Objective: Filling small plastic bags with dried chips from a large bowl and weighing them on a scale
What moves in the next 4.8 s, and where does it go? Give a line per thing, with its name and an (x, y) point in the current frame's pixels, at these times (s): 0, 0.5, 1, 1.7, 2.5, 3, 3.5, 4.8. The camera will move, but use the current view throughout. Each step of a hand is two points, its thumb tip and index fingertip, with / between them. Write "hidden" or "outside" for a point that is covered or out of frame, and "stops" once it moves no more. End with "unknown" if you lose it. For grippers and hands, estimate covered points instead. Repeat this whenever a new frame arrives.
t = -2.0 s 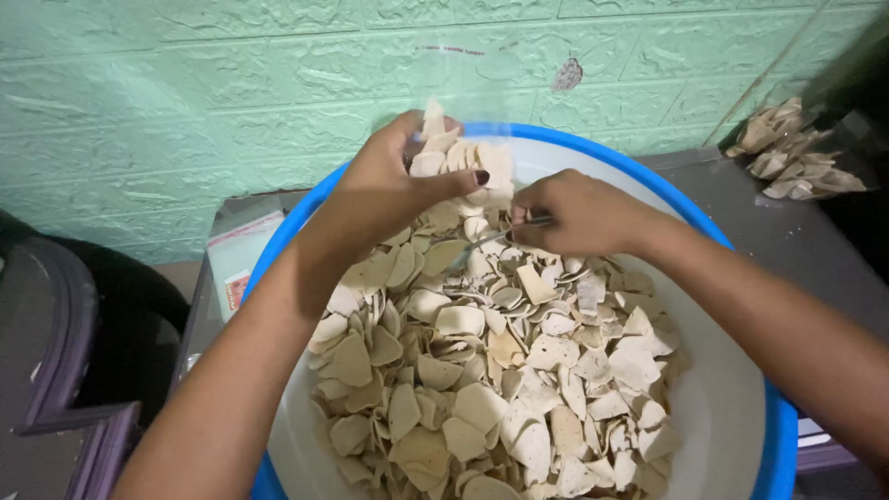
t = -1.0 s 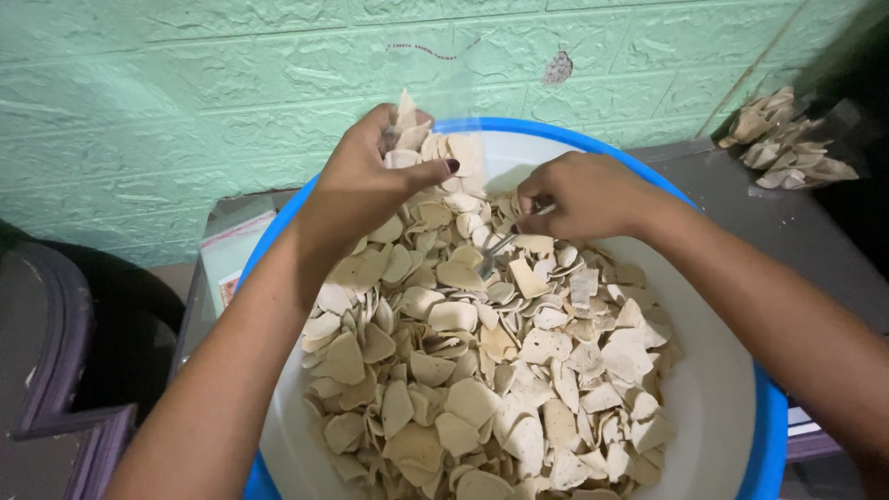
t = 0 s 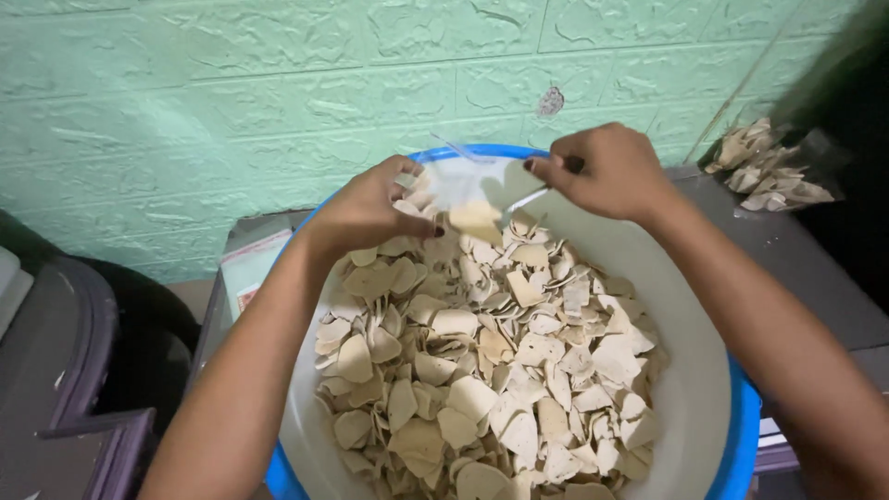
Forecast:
metal spoon: (524, 201) (525, 165) (510, 137) (587, 63) (632, 82) outside (797, 234) (760, 224)
small clear plastic bag of chips: (439, 192) (452, 221) (460, 208) (455, 155) (525, 163) (860, 239) (725, 298) (710, 304)
left hand: (444, 237)/(427, 182) (446, 257)/(442, 197) (456, 245)/(465, 207) (463, 202)/(453, 133) (478, 219)/(487, 131) (422, 196)/(444, 158) (419, 210)/(440, 181) (431, 216)/(450, 192)
right hand: (536, 167)/(566, 183) (555, 144)/(586, 167) (544, 113)/(573, 135) (576, 103)/(571, 135) (578, 121)/(549, 124) outside (771, 269)/(743, 281) (747, 255)/(737, 263)

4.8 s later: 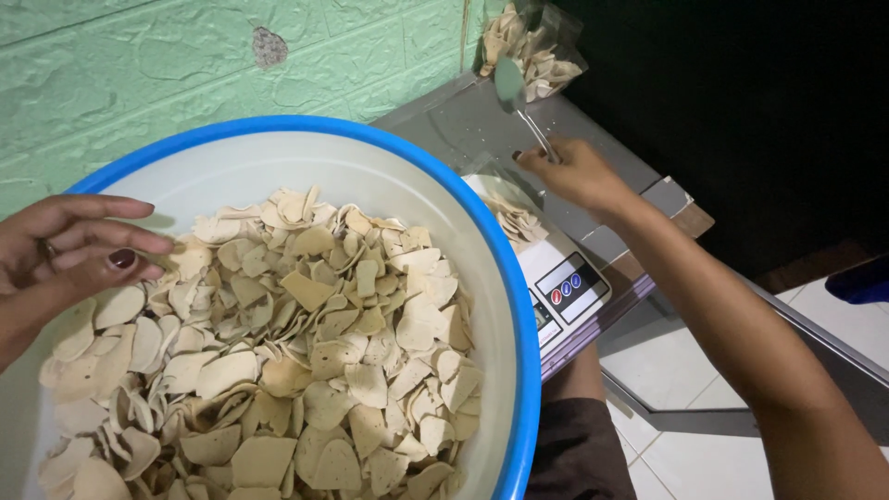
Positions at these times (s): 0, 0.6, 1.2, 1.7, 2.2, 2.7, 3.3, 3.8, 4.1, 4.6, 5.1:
metal spoon: (524, 118) (496, 137) (595, 17) outside (248, 135) (253, 193) (258, 259) (273, 249) (281, 252) (275, 217) (263, 248)
small clear plastic bag of chips: (511, 214) (512, 216) (520, 103) (93, 189) (76, 164) (95, 184) (70, 183) (80, 190) (76, 191) (66, 189) (80, 192)
left hand: (122, 256)/(146, 210) (130, 250)/(153, 207) (102, 246)/(135, 200) (128, 282)/(116, 172) (128, 222)/(90, 151) (130, 236)/(95, 172) (113, 230)/(87, 164) (122, 230)/(87, 171) (118, 232)/(80, 173) (122, 230)/(80, 171) (124, 234)/(90, 182)
right hand: (521, 155)/(522, 163) (500, 173)/(503, 186) (566, 84)/(563, 82) (138, 100)/(142, 111) (230, 147)/(245, 144) (254, 167)/(261, 167) (260, 244)/(288, 231) (270, 227)/(292, 218) (272, 231)/(296, 222) (275, 189)/(300, 184) (260, 230)/(275, 220)

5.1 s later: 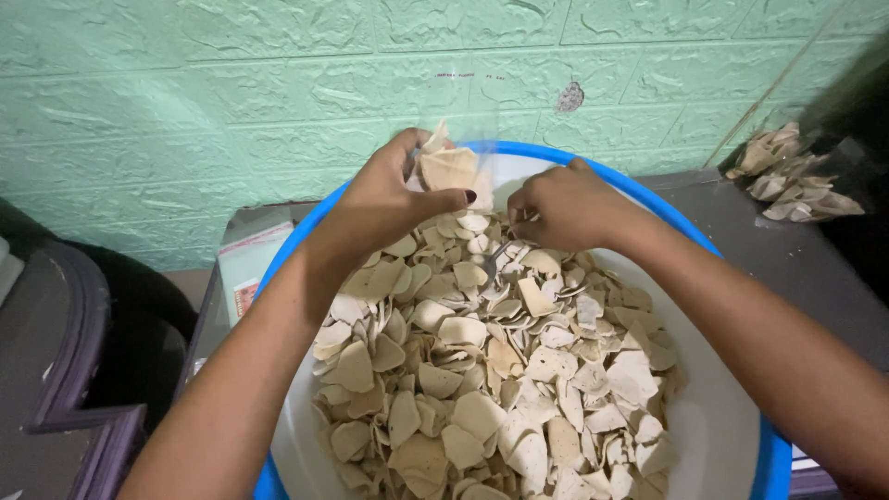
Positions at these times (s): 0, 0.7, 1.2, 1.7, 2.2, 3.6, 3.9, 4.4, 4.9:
metal spoon: (503, 249) (489, 259) (481, 252) (499, 231) (484, 228) (501, 244) (514, 251) (522, 245) (545, 170)
small clear plastic bag of chips: (454, 164) (459, 169) (461, 168) (461, 170) (459, 168) (454, 169) (455, 166) (449, 164) (459, 202)
left hand: (472, 203)/(453, 159) (477, 207)/(461, 162) (476, 203)/(461, 161) (476, 206)/(465, 166) (473, 206)/(462, 164) (472, 208)/(458, 164) (473, 209)/(456, 163) (471, 206)/(449, 159) (450, 243)/(451, 188)
right hand: (512, 234)/(521, 231) (497, 246)/(508, 243) (494, 239)/(506, 239) (523, 209)/(531, 210) (513, 209)/(522, 204) (519, 235)/(528, 228) (522, 241)/(540, 236) (521, 221)/(545, 224) (566, 116)/(607, 149)

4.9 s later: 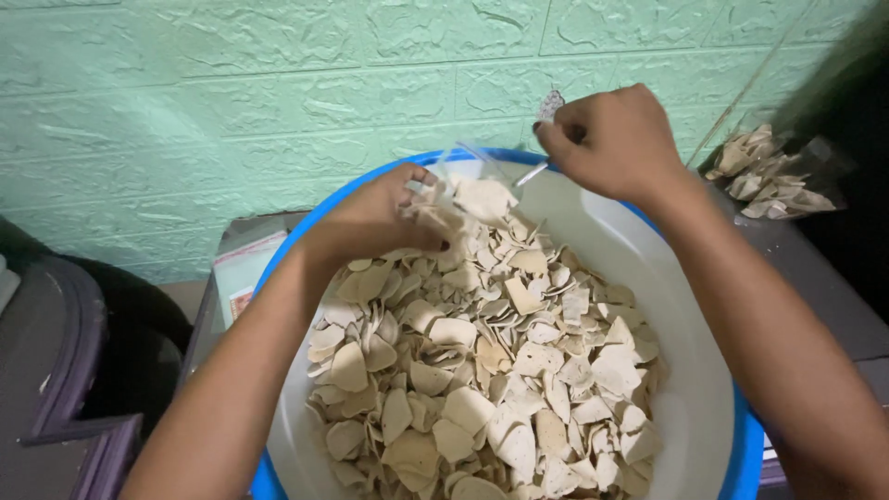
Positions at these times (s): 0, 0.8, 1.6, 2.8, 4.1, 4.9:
metal spoon: (529, 176) (535, 134) (532, 93) (539, 73) outside (714, 216)
small clear plastic bag of chips: (447, 208) (474, 220) (473, 210) (448, 168) (798, 251) (697, 299)
left hand: (439, 249)/(439, 196) (461, 261)/(467, 205) (474, 255)/(469, 206) (471, 213)/(448, 145) (434, 226)/(438, 157) (434, 232)/(432, 177)
right hand: (546, 125)/(587, 155) (574, 66)/(598, 116) (581, 85)/(588, 132) (556, 103)/(560, 129) (862, 208)/(838, 216) (720, 246)/(700, 269)

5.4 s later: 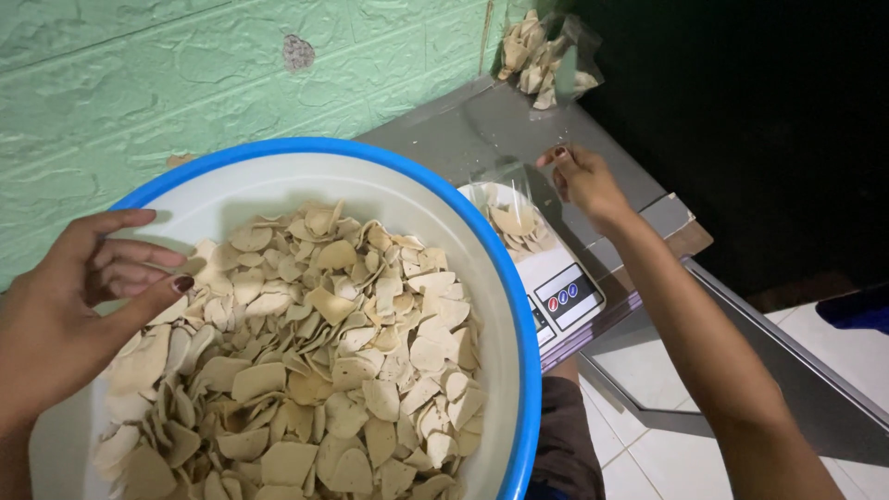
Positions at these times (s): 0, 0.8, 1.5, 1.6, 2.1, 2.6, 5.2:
metal spoon: (563, 114) (518, 147) (608, 114) (621, 110) (638, 70) (633, 41) (567, 93)
small clear plastic bag of chips: (517, 219) (520, 225) (558, 159) (570, 159) (586, 105) (584, 89) (575, 162)
left hand: (179, 289)/(150, 218) (179, 289)/(158, 226) (181, 296)/(167, 233) (182, 297)/(168, 236) (185, 304)/(176, 249) (186, 306)/(183, 247) unknown
right hand: (563, 151)/(540, 164) (519, 191)/(521, 199) (597, 140)/(582, 139) (602, 135)/(592, 139) (624, 92)/(608, 93) (620, 80)/(622, 79) (581, 131)/(588, 148)

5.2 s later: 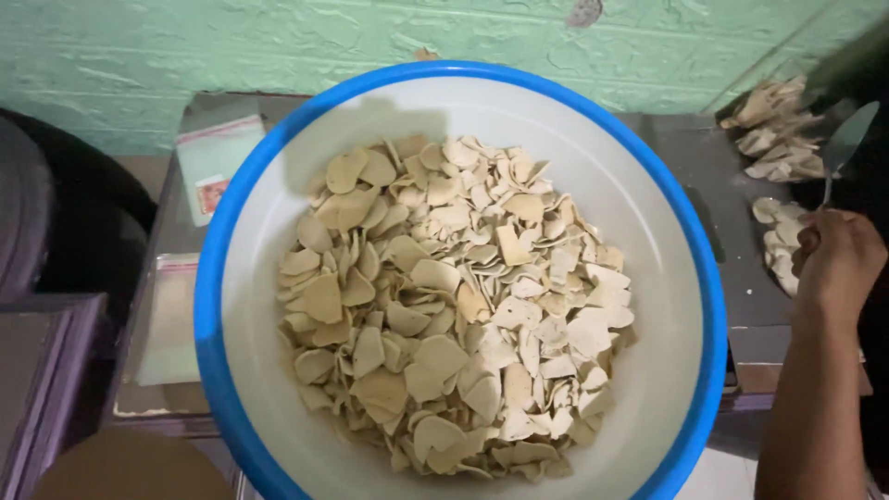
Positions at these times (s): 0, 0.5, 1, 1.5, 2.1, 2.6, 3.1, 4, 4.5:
metal spoon: (829, 178) (825, 188) (822, 200) (834, 197) outside (812, 252) (814, 213) (838, 191) (873, 157)
small clear plastic bag of chips: (783, 243) (778, 247) (780, 247) (776, 248) (785, 258) (783, 245) (781, 232) (780, 232) (823, 227)
right hand: (816, 218)/(817, 238) (809, 227)/(817, 239) (810, 224)/(798, 240) (816, 237)/(817, 246) (830, 319)/(865, 303) (783, 291)/(812, 283) (821, 254)/(833, 248) (854, 224)/(848, 220) outside/(868, 208)

